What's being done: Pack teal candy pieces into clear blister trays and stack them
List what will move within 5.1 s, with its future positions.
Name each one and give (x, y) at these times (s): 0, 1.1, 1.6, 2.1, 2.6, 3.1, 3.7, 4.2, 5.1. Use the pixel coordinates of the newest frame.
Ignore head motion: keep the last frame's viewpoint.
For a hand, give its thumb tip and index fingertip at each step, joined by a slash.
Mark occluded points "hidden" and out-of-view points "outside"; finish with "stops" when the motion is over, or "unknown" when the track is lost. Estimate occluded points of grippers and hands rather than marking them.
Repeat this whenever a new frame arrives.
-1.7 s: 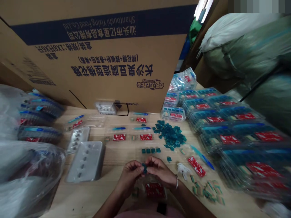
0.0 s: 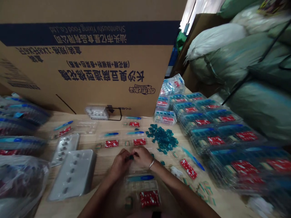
clear blister tray: (65, 149) (65, 149) (68, 143) (70, 142) (71, 141) (88, 151) (110, 163) (109, 164) (113, 175)
teal square candy piece: (163, 163) (163, 163) (163, 163) (163, 163) (161, 162) (154, 140) hidden hidden hidden
teal square candy piece: hidden hidden hidden hidden hidden hidden (131, 156) (127, 162) (120, 173)
left hand: (129, 160)/(132, 158) (95, 142)/(96, 138) (71, 140)/(69, 143) unknown
right hand: (135, 156)/(131, 156) (151, 161)/(151, 160) (162, 144)/(160, 145) (149, 132)/(147, 132) (163, 162)/(162, 164) (154, 142)/(151, 139) (128, 158)/(128, 158) (118, 158)/(119, 159) (152, 139)/(149, 138)

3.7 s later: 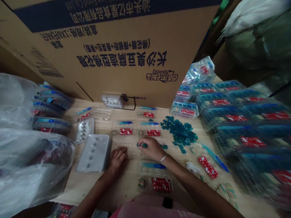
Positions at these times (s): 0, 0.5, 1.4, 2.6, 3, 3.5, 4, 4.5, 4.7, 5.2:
clear blister tray: (124, 149) (122, 150) (126, 160) (126, 158) (124, 153) (125, 150) (124, 154) (126, 155) (126, 155) (128, 154)
teal square candy piece: (144, 145) (140, 150) (133, 159) (134, 161) (133, 155) (133, 148) stops
teal square candy piece: hidden hidden hidden hidden hidden (161, 124) (133, 151) stops
left hand: (125, 158)/(126, 159) (123, 158)/(125, 158) (122, 172)/(126, 164) (130, 162)/(128, 163) (127, 162)/(126, 158) (125, 162)/(124, 157) (128, 161)/(128, 159) (125, 162)/(127, 160) (125, 161)/(127, 160) (130, 154)/(132, 153)
right hand: (142, 147)/(141, 147) (131, 146)/(132, 146) (167, 131)/(163, 130) (136, 162)/(132, 161) (128, 145)/(129, 146) (165, 125)/(161, 125) (134, 154)/(132, 155) (130, 154)/(126, 154) (131, 155)/(129, 157) (164, 121)/(163, 123)

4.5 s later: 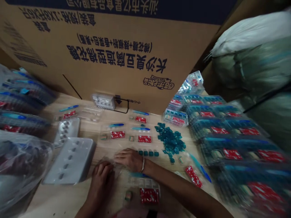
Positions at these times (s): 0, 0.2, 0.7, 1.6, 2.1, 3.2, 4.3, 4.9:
clear blister tray: (114, 163) (114, 163) (116, 162) (113, 170) (113, 170) (117, 164) (113, 172) (104, 176)
teal square candy piece: hidden hidden (156, 128) (124, 178) (118, 192) hidden (116, 165) (116, 165)
teal square candy piece: hidden hidden hidden hidden hidden (161, 127) (108, 211) (100, 184)
left hand: (111, 171)/(113, 169) (112, 170)/(114, 168) (118, 162)/(120, 160) (126, 182)/(125, 179) (117, 189)/(114, 185) (117, 167)/(120, 165) (112, 196)/(109, 187) (103, 182)/(107, 178)
right hand: (118, 162)/(113, 162) (119, 164)/(116, 165) (157, 127)/(156, 130) (129, 178)/(129, 178) (120, 190)/(122, 189) (160, 125)/(160, 126) (119, 204)/(113, 204) (109, 178)/(109, 179)

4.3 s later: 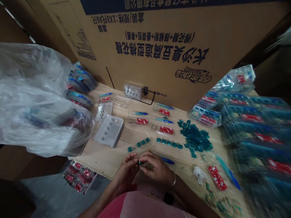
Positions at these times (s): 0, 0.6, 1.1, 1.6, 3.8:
clear blister tray: (139, 145) (131, 147) (133, 147) (133, 148) (141, 138)
teal square candy piece: (139, 162) (130, 150) (135, 146) (135, 148) (137, 137)
teal square candy piece: (130, 149) (130, 150) (130, 150) (131, 151) (132, 135)
left hand: (138, 160)/(135, 155) (129, 152)/(132, 150) (129, 152)/(133, 150) (129, 152)/(133, 149) (130, 151)/(128, 150)
right hand: (143, 166)/(139, 165) (133, 150)/(133, 151) (136, 148)/(135, 147) (135, 150)/(136, 151) (196, 147)/(196, 144)

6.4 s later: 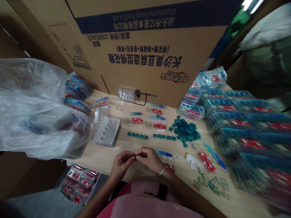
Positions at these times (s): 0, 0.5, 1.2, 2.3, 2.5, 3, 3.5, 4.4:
clear blister tray: (131, 151) (131, 151) (130, 154) (131, 153) (131, 153) (131, 153) (132, 154) (138, 160)
teal square candy piece: (135, 157) (134, 163) hidden (142, 154) stops
teal square candy piece: hidden hidden hidden (144, 163) (142, 164) (137, 164) (135, 151) (137, 157)
left hand: (135, 158)/(134, 156) (135, 164)/(134, 162) (130, 154)/(132, 154) (146, 166)/(144, 161) (142, 168)/(141, 165) (136, 161)/(136, 166) (131, 154)/(131, 156) (138, 162)/(140, 157)
right hand: (135, 158)/(134, 156) (135, 165)/(135, 162) (134, 154)/(133, 155) (146, 164)/(148, 165) (145, 166)/(146, 166) (138, 163)/(137, 163) (135, 154)/(136, 153) (147, 156)/(148, 154)

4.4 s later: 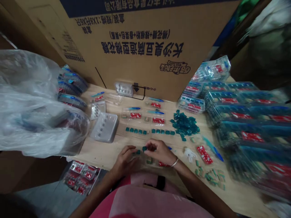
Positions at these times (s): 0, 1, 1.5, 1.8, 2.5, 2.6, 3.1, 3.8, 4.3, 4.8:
clear blister tray: (135, 155) (127, 154) (126, 151) (131, 152) (129, 153) (129, 154) (128, 155) (126, 152) (128, 154) (128, 154)
teal square candy piece: hidden (128, 163) (127, 151) (131, 151) stops
teal square candy piece: hidden hidden hidden (176, 112) (139, 150) (137, 157) (132, 169) (129, 150) (125, 154) (126, 167)
left hand: (136, 157)/(137, 152) (128, 162)/(127, 161) (124, 153)/(125, 149) (128, 153)/(130, 150) (143, 153)/(141, 150) (142, 163)/(139, 157) (130, 168)/(133, 172) (124, 152)/(126, 152) (123, 154)/(123, 153) (126, 164)/(122, 158)
right hand: (145, 151)/(146, 149) (131, 165)/(130, 163) (128, 157)/(127, 156) (175, 111)/(172, 113) (143, 155)/(141, 156) (143, 160)/(142, 162) (134, 170)/(132, 169) (127, 152)/(126, 152) (128, 156)/(128, 156) (128, 168)/(129, 169)

